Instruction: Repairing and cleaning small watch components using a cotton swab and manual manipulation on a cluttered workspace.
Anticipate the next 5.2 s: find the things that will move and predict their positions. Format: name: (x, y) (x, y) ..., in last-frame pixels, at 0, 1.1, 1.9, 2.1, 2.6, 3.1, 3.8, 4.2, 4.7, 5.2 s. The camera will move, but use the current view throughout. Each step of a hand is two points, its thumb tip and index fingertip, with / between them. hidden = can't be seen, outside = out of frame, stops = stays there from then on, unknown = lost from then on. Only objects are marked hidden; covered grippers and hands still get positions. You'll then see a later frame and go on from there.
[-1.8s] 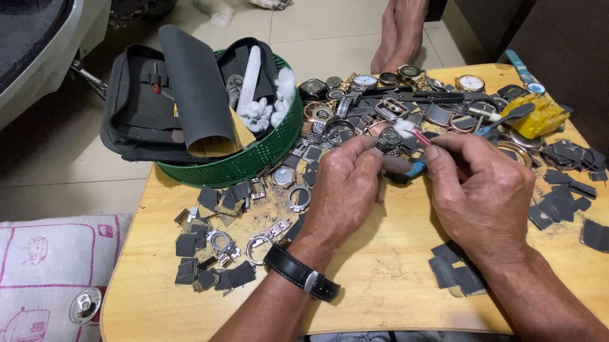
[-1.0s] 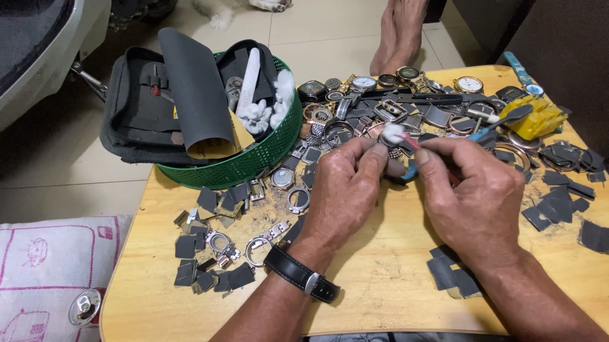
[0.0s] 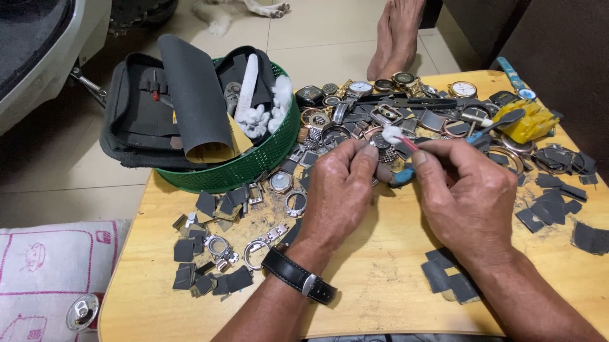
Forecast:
small metal wristwatch: (381, 143) (377, 141) (386, 147) (377, 140) (382, 150) (380, 144) (375, 173) (369, 175) (377, 153) (382, 149)
red tweezers: (411, 146) (413, 150) (415, 145) (415, 147) (405, 149) (412, 148) (402, 155) (403, 159) (406, 150) (408, 147)
white cotton wad: (392, 135) (393, 138) (395, 132) (395, 135) (384, 138) (392, 136) (385, 141) (378, 143) (383, 139) (387, 136)
left hand: (372, 153)/(386, 158) (371, 153)/(382, 159) (376, 160)/(391, 162) (371, 155)/(383, 154) (374, 159)/(390, 158) (373, 155)/(385, 155) (378, 142)/(382, 164) (370, 145)/(376, 163) (372, 155)/(381, 157) (371, 152)/(390, 152)
right hand: (422, 157)/(422, 149) (424, 161)/(423, 152) (425, 154)/(425, 145) (426, 158)/(426, 150) (416, 159)/(415, 150) (424, 159)/(422, 151) (413, 167)/(408, 158) (410, 173)/(412, 155) (417, 160)/(416, 151) (419, 157)/(418, 149)

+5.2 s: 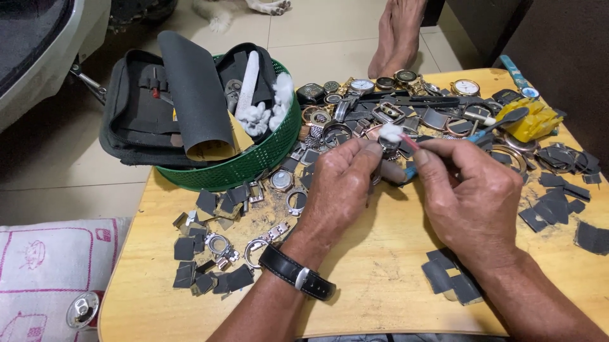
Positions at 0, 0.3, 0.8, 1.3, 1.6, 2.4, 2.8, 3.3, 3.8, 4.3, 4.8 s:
small metal wristwatch: (386, 146) (387, 145) (389, 150) (391, 152) (391, 147) (380, 139) (386, 152) (389, 138) (387, 148) (386, 146) (403, 144)
white cotton wad: (391, 133) (391, 134) (388, 138) (390, 136) (394, 133) (400, 136) (383, 137) (404, 126) (389, 135) (397, 126) (402, 124)
left hand: (375, 149)/(394, 150) (374, 149)/(390, 147) (381, 150)/(398, 151) (383, 149)/(400, 149) (380, 154)/(399, 151) (375, 150)/(387, 151) (376, 154)/(394, 160) (380, 152)/(390, 153) (376, 155)/(394, 146) (374, 148)/(384, 155) (389, 161)/(402, 144)
right hand: (424, 155)/(423, 147) (424, 158)/(425, 147) (423, 160)/(422, 151) (425, 160)/(425, 149) (425, 157)/(426, 148) (432, 158)/(433, 152) (418, 159)/(417, 150) (434, 151)/(436, 143) (424, 158)/(424, 150) (429, 151)/(428, 142) (431, 148)/(433, 141)

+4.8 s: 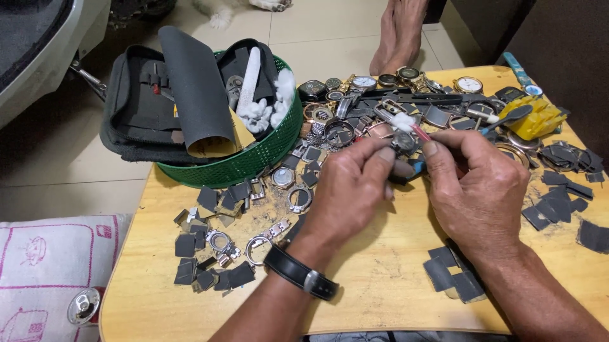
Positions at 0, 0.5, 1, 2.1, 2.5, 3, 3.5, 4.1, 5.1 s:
small metal wristwatch: (404, 143) (396, 148) (391, 155) (395, 159) (384, 164) (384, 170) (390, 166) (387, 165) (376, 170)
red tweezers: (422, 136) (413, 145) (414, 153) (410, 149) (418, 150) (408, 157) (412, 148) (408, 152) (425, 142)
white cotton wad: (403, 122) (382, 131) (374, 137) (390, 137) (380, 134) (385, 144) (393, 141) (388, 140) (407, 130)
left hand: (390, 159)/(404, 143) (386, 156)/(399, 157) (377, 138)/(397, 148) (392, 155)/(387, 129) (375, 141)/(380, 136) (378, 139)/(390, 161) (382, 153)/(391, 134) (375, 146)/(388, 143) (372, 186)/(369, 185)
right hand: (432, 147)/(435, 139) (426, 158)/(426, 149) (423, 161)/(425, 149) (420, 161)/(421, 149) (423, 160)/(426, 146) (415, 169)/(414, 155) (426, 159)/(425, 147) (416, 164)/(416, 153) (435, 157)/(438, 148)

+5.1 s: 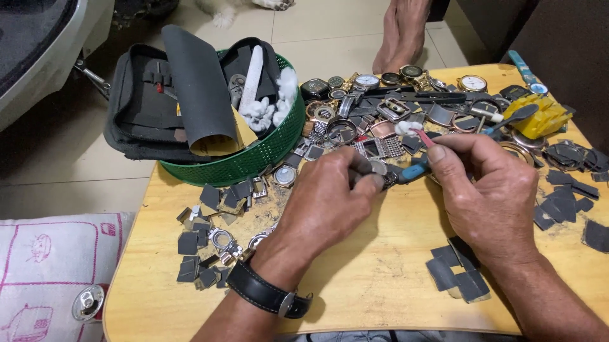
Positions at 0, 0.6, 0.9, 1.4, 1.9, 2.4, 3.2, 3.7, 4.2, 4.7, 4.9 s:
small metal wristwatch: (377, 168) (379, 150) (380, 151) (375, 148) (380, 151) (381, 149) (378, 144) (379, 145) (381, 145) (371, 138) (376, 137)
red tweezers: (425, 140) (407, 152) (411, 148) (402, 156) (405, 146) (410, 144) (416, 142) (409, 147) (407, 145) (407, 149) (413, 141)
white cotton wad: (407, 127) (385, 144) (392, 140) (381, 148) (385, 138) (391, 136) (398, 131) (392, 137) (389, 136) (388, 137) (396, 129)
left hand: (372, 184)/(370, 184) (377, 164)/(374, 148) (380, 169)/(376, 151) (376, 166)/(370, 146) (377, 168)/(375, 159) (375, 167)/(374, 158) (375, 161)/(376, 149) (378, 160)/(379, 147) (375, 162)/(381, 144) (363, 151)/(367, 131) (365, 151)/(374, 135)
right hand: (436, 155)/(439, 145) (419, 163)/(418, 159) (423, 160)/(424, 150) (415, 167)/(412, 160) (417, 157)/(415, 148) (423, 156)/(421, 149) (425, 153)/(426, 146) (419, 160)/(417, 148) (418, 156)/(416, 147) (416, 160)/(414, 150) (422, 153)/(422, 143)

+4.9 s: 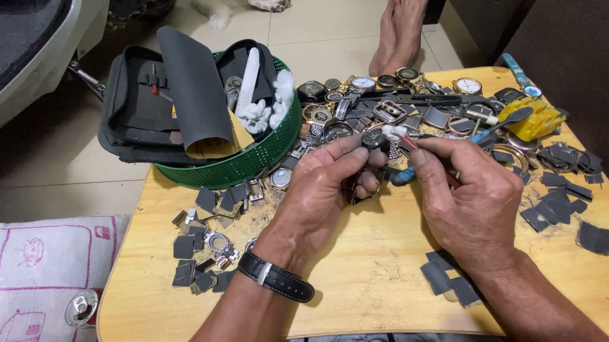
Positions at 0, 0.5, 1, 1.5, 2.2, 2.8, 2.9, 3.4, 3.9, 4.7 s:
small metal wristwatch: (373, 140) (373, 142) (386, 149) (386, 151) (381, 154) (379, 161) (379, 161) (381, 161) (386, 159) (386, 158)
red tweezers: (410, 143) (410, 145) (416, 144) (407, 150) (408, 153) (410, 150) (410, 149) (414, 147) (404, 151) (400, 156)
white cotton wad: (393, 132) (393, 134) (399, 131) (388, 141) (383, 142) (375, 136) (375, 137) (377, 133) (384, 140) (383, 145)
left hand: (362, 154)/(372, 138) (357, 152)/(372, 141) (372, 162)/(383, 141) (381, 159)/(389, 144) (381, 155)/(387, 153) (374, 153)/(380, 143) (374, 153)/(380, 143) (373, 151)/(376, 140) (383, 158)/(387, 144) (382, 167)/(376, 147)
right hand: (419, 156)/(419, 145) (421, 154)/(421, 148) (426, 155)/(426, 146) (415, 162)/(415, 152) (420, 166)/(419, 151) (422, 163)/(423, 149) (420, 164)/(421, 149) (424, 160)/(426, 146) (413, 164)/(413, 149) (409, 167)/(408, 158)

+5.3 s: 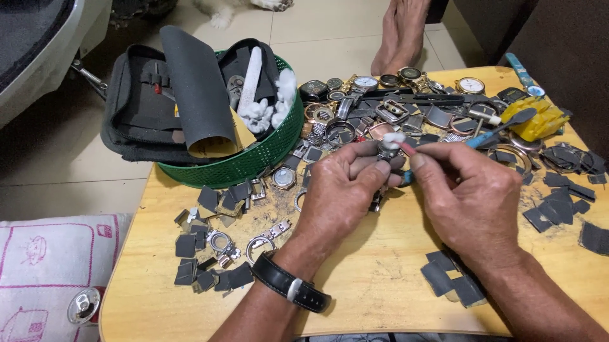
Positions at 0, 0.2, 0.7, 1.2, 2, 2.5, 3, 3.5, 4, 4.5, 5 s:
small metal wristwatch: (388, 151) (391, 154) (377, 143) (382, 157) (366, 169) (367, 171) (383, 146) (386, 148) (383, 149) (378, 145) (382, 155)
red tweezers: (408, 149) (406, 149) (405, 153) (401, 155) (399, 158) (396, 160) (411, 146) (410, 147) (407, 149) (412, 147) (403, 153)
white cotton wad: (393, 139) (390, 139) (389, 142) (384, 145) (378, 144) (383, 145) (392, 135) (389, 135) (387, 138) (391, 136) (382, 143)
left hand: (382, 170)/(382, 147) (387, 174)/(388, 153) (376, 159)/(374, 137) (383, 167)/(385, 142) (368, 143)/(367, 131) (373, 146)/(379, 136) (379, 164)/(380, 136) (381, 162)/(382, 143) (379, 158)/(383, 139) (374, 156)/(382, 141) (385, 164)/(391, 149)
right hand: (420, 159)/(419, 154) (419, 159)/(417, 150) (418, 163)/(415, 155) (411, 166)/(410, 155) (416, 173)/(415, 156) (404, 171)/(401, 164) (424, 156)/(424, 152) (423, 157)/(420, 149) (420, 160)/(420, 153) (424, 159)/(425, 152) (415, 164)/(413, 155)

